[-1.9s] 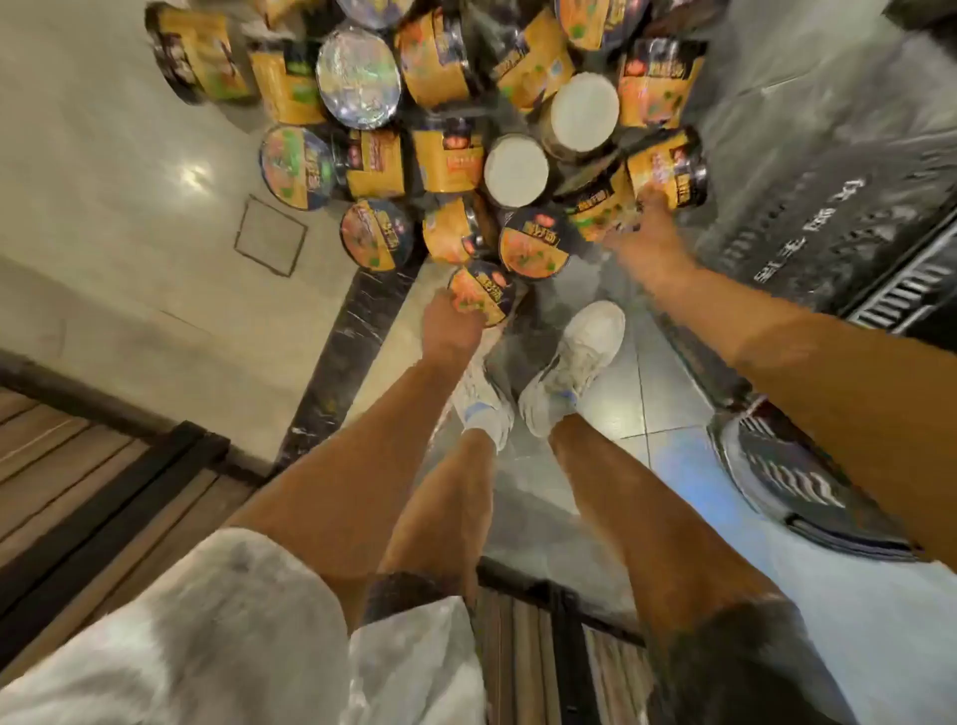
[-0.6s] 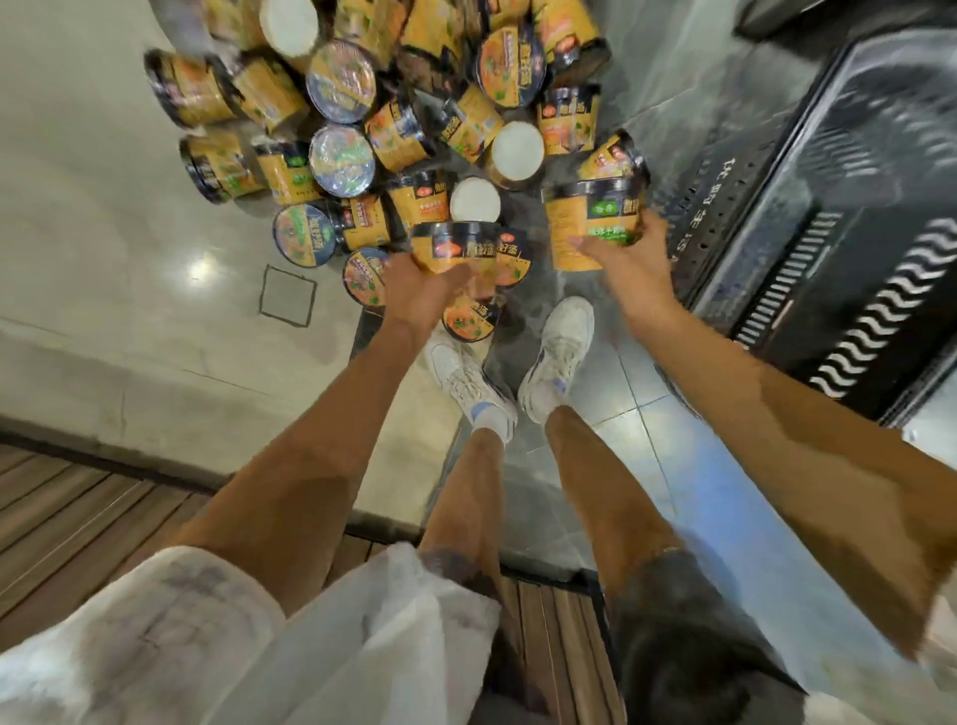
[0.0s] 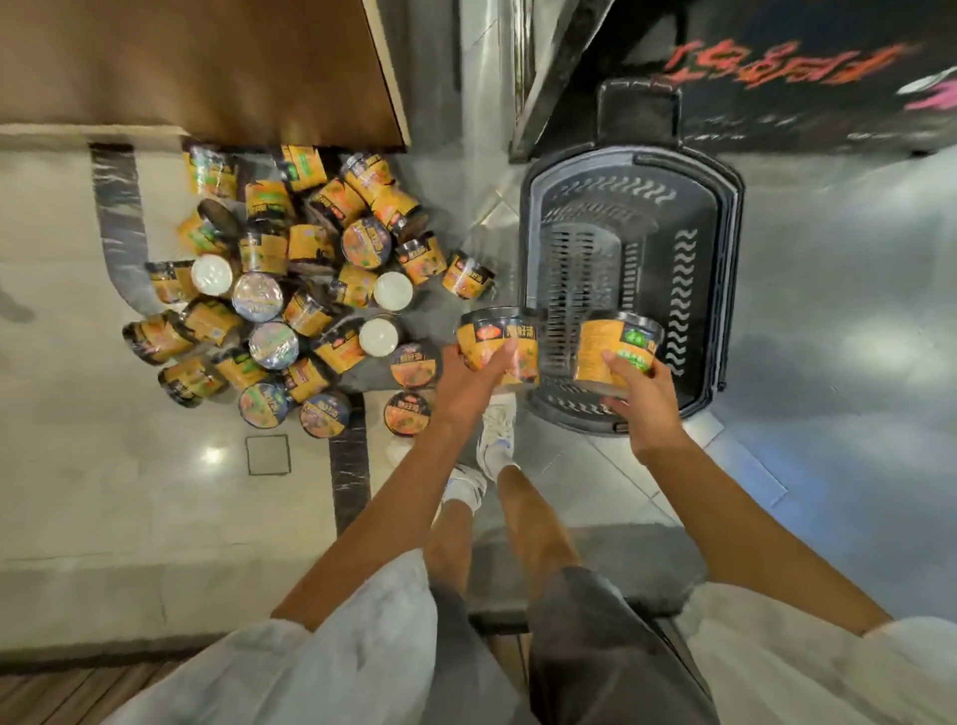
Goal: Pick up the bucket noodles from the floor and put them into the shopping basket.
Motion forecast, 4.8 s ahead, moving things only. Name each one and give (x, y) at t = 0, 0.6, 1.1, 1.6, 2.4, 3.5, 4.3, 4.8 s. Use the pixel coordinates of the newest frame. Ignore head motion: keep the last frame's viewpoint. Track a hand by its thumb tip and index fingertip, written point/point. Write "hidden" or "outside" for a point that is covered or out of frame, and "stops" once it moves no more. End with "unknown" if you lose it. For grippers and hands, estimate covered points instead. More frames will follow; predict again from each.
yellow noodle cup: (498, 344) (552, 254) stops
yellow noodle cup with green label: (618, 351) (575, 324) (575, 324) (575, 324) (575, 324) hidden hidden hidden
yellow noodle cup: (380, 336) (380, 336) (380, 336) (384, 327) (393, 340) (570, 311) stops
yellow noodle cup: (468, 277) (468, 277) (468, 277) (473, 267) (467, 310) (569, 349) stops
left hand: (513, 343)/(488, 342) (445, 369)/(435, 379) (391, 330)/(357, 329) (396, 332)/(368, 318) (387, 345)/(388, 346) (387, 402)/(383, 403) (361, 348)/(336, 353) (368, 349)/(358, 349)
right hand: (603, 355)/(627, 353) (542, 333)/(531, 332) (430, 299)/(448, 300) (444, 280)/(461, 289) (453, 329)/(479, 327) (475, 354)/(455, 354) (407, 271)/(431, 252) (415, 278)/(439, 263)

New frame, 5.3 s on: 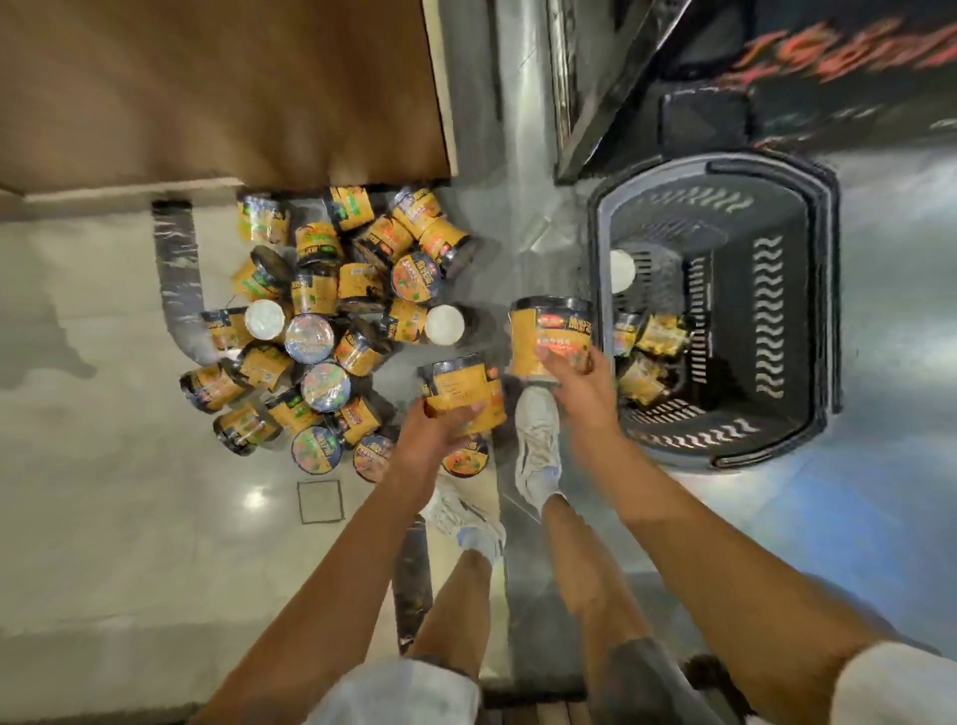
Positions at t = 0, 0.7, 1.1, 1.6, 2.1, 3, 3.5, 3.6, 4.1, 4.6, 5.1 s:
yellow noodle cup: (462, 393) (657, 268) (656, 245) stops
yellow noodle cup: (550, 338) (682, 312) (671, 284) stops
yellow noodle cup: (404, 320) (404, 320) (404, 320) (403, 317) (401, 317) (506, 388) (670, 341) (676, 335) hidden hidden hidden
yellow noodle cup: (444, 324) (444, 324) (444, 324) (439, 324) (450, 328) (612, 384) (738, 385) (718, 379) hidden hidden hidden
yellow noodle cup: (464, 456) (464, 456) (464, 456) (464, 456) (464, 456) (464, 456) (464, 456) (464, 456) (464, 456) (464, 456) (442, 433)
yellow noodle cup: (470, 398) (470, 398) (470, 398) (470, 398) (470, 398) (470, 398) (470, 398) (470, 398) (470, 398) (471, 395) (447, 381)
left hand: (480, 407)/(464, 394) (637, 334)/(601, 328) (454, 386)/(461, 391) (413, 324)/(409, 344) (416, 316)/(412, 330) (521, 399)/(503, 387) (665, 361)/(622, 364) (634, 371)/(602, 377) (469, 491)/(454, 486) (467, 481)/(435, 459) (462, 447)/(451, 443)
right hand: (536, 352)/(566, 342) (758, 335)/(745, 333) (501, 350)/(507, 346) (429, 351)/(439, 300) (444, 346)/(459, 306) (605, 398)/(620, 403) (781, 407)/(759, 408) (766, 404)/(749, 398) (522, 460)/(526, 431) (493, 425)/(492, 377) (462, 417)/(472, 382)

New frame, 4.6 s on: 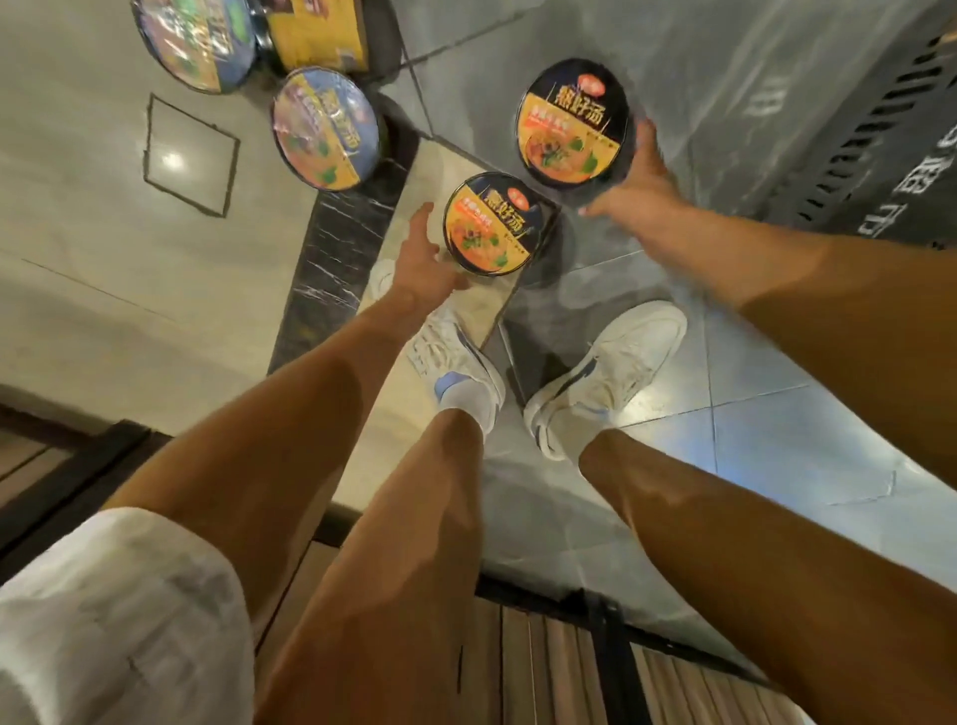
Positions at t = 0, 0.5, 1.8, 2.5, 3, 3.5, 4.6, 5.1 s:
yellow noodle cup: (493, 224) (477, 166) hidden hidden hidden hidden hidden hidden
yellow noodle cup: (574, 126) (549, 59) outside outside stops
left hand: (470, 282)/(433, 213) (503, 216)/(478, 200) unknown
right hand: (574, 212)/(629, 119) (534, 157)/(589, 102) unknown

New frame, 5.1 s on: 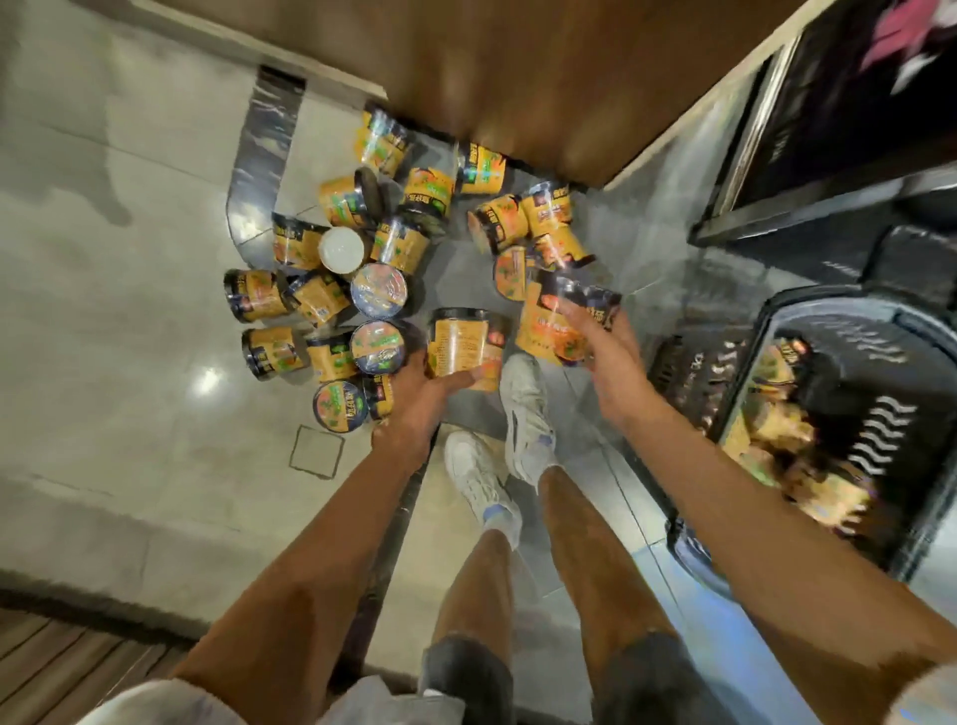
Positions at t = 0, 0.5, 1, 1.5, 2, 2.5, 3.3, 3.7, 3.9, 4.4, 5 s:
yellow noodle cup: (467, 348) (674, 451) (799, 512) hidden hidden hidden hidden hidden hidden hidden hidden
yellow noodle cup: (565, 318) (816, 490) (912, 427) hidden hidden hidden hidden hidden hidden hidden hidden
yellow noodle cup: (498, 223) (498, 223) (498, 223) (498, 223) (498, 223) (502, 216) (550, 261) (724, 404) (785, 488) (801, 525) hidden
yellow noodle cup: (561, 250) (561, 250) (561, 250) (561, 250) (561, 250) (560, 251) (626, 323) (746, 454) (807, 501) (846, 387) (846, 387)
left hand: (485, 371)/(456, 346) (704, 491)/(676, 444) (806, 536)/(764, 484) (564, 412)/(548, 417) (497, 263)/(469, 254) (505, 235)/(479, 198) (572, 271)/(530, 263) (752, 419)/(712, 400) (820, 506)/(772, 480) (778, 497)/(714, 467) (479, 331)/(454, 337)
right hand: (562, 301)/(581, 291) (865, 497)/(832, 469) outside/(935, 480) (712, 416)/(705, 414) (570, 258)/(584, 263) (541, 264)/(578, 248) (639, 316)/(658, 324) (845, 476)/(817, 474) (937, 529)/(876, 523) (941, 497)/(889, 481) (641, 334)/(637, 338)

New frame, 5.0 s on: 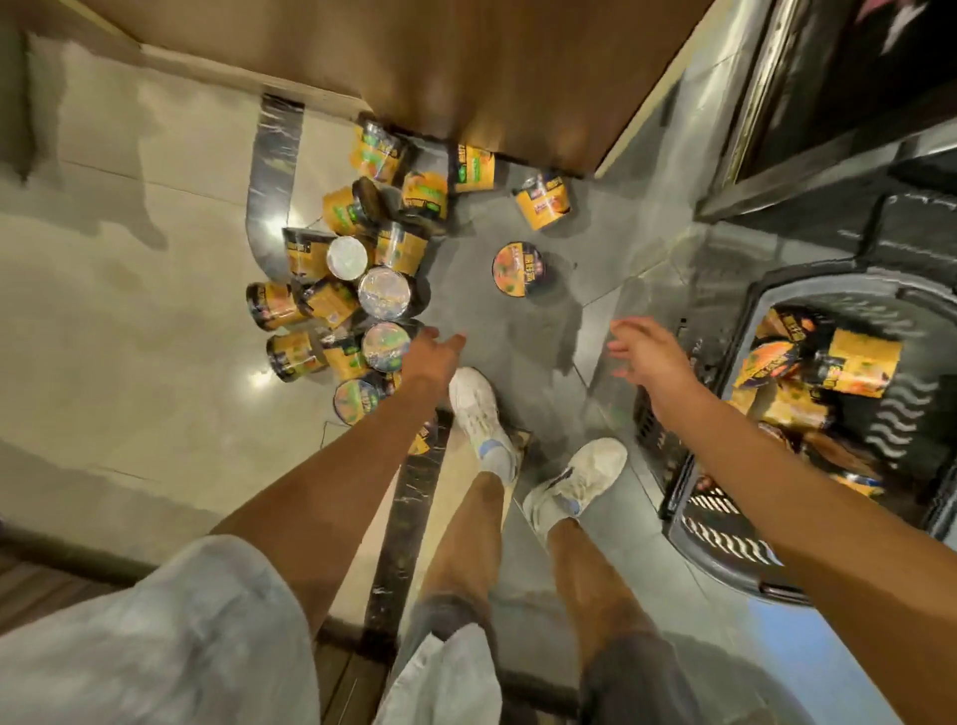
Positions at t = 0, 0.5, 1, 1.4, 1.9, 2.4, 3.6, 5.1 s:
yellow noodle cup with green label: (399, 248) (399, 248) (402, 238) (407, 231) (460, 284) (662, 389) hidden hidden
yellow noodle cup: (541, 200) (541, 200) (540, 190) (543, 210) (587, 282) (829, 418) hidden hidden
yellow noodle cup: (348, 259) (348, 259) (348, 259) (348, 259) (348, 259) (348, 259) (348, 259) (375, 292)
yellow noodle cup with green label: (425, 199) (425, 199) (425, 199) (425, 199) (425, 199) (425, 199) (425, 199) (496, 289)
left hand: (461, 332)/(442, 338) (407, 262)/(382, 258) (419, 252)/(372, 237) (423, 242)/(385, 236) (477, 296)/(439, 278) (701, 420)/(663, 381) (404, 334)/(379, 327) (358, 299)/(369, 297)
right hand: (611, 328)/(607, 332) (518, 220)/(537, 213) (524, 214)/(561, 180) (514, 219)/(558, 200) (560, 281)/(593, 275) (859, 422)/(846, 429) (507, 314)/(518, 292) (464, 320)/(495, 272)

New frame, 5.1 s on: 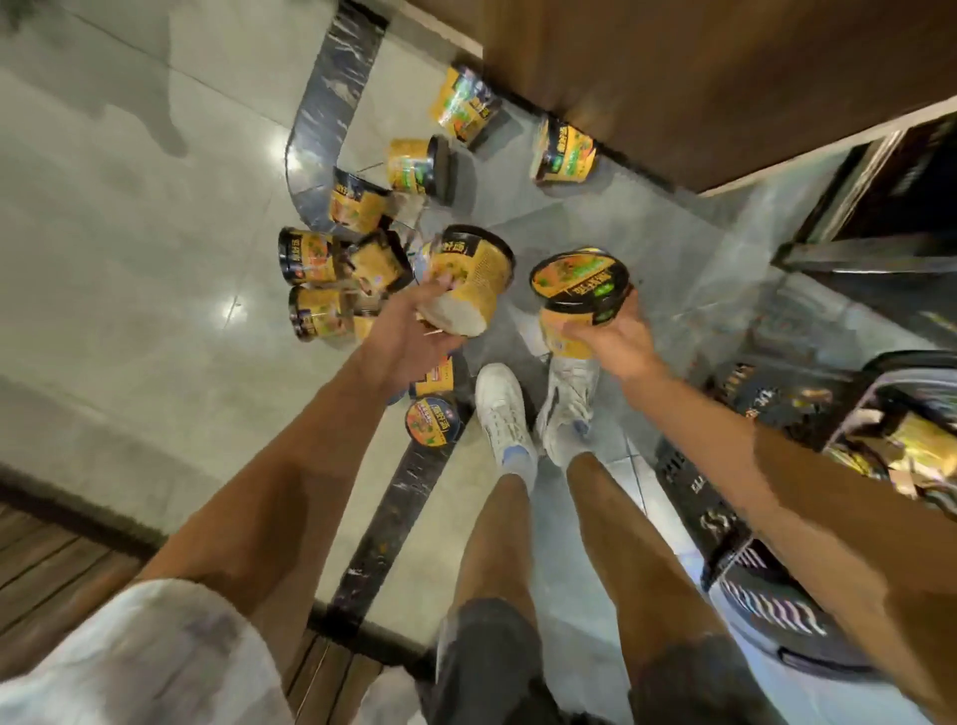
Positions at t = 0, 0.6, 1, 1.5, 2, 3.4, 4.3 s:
yellow noodle cup: (465, 280) (802, 488) (884, 615) hidden hidden hidden hidden
yellow noodle cup with green label: (580, 299) (846, 547) (939, 540) outside stops
yellow noodle cup with green label: (377, 263) (377, 263) (377, 263) (377, 263) (377, 263) (368, 264) (468, 312)
yellow noodle cup with green label: (564, 151) (564, 151) (564, 151) (564, 151) (564, 151) (547, 197) (684, 331)
left hand: (453, 287)/(461, 286) (811, 530)/(764, 494) (925, 678)/(845, 594) (751, 574)/(702, 529) (486, 408)/(484, 405) (382, 256)/(349, 274) (493, 316)/(456, 298)
right hand: (560, 334)/(601, 285) outside/(932, 562) outside (886, 558)/(872, 547) (640, 403)/(657, 373) (546, 232)/(552, 161) (687, 327)/(702, 311)

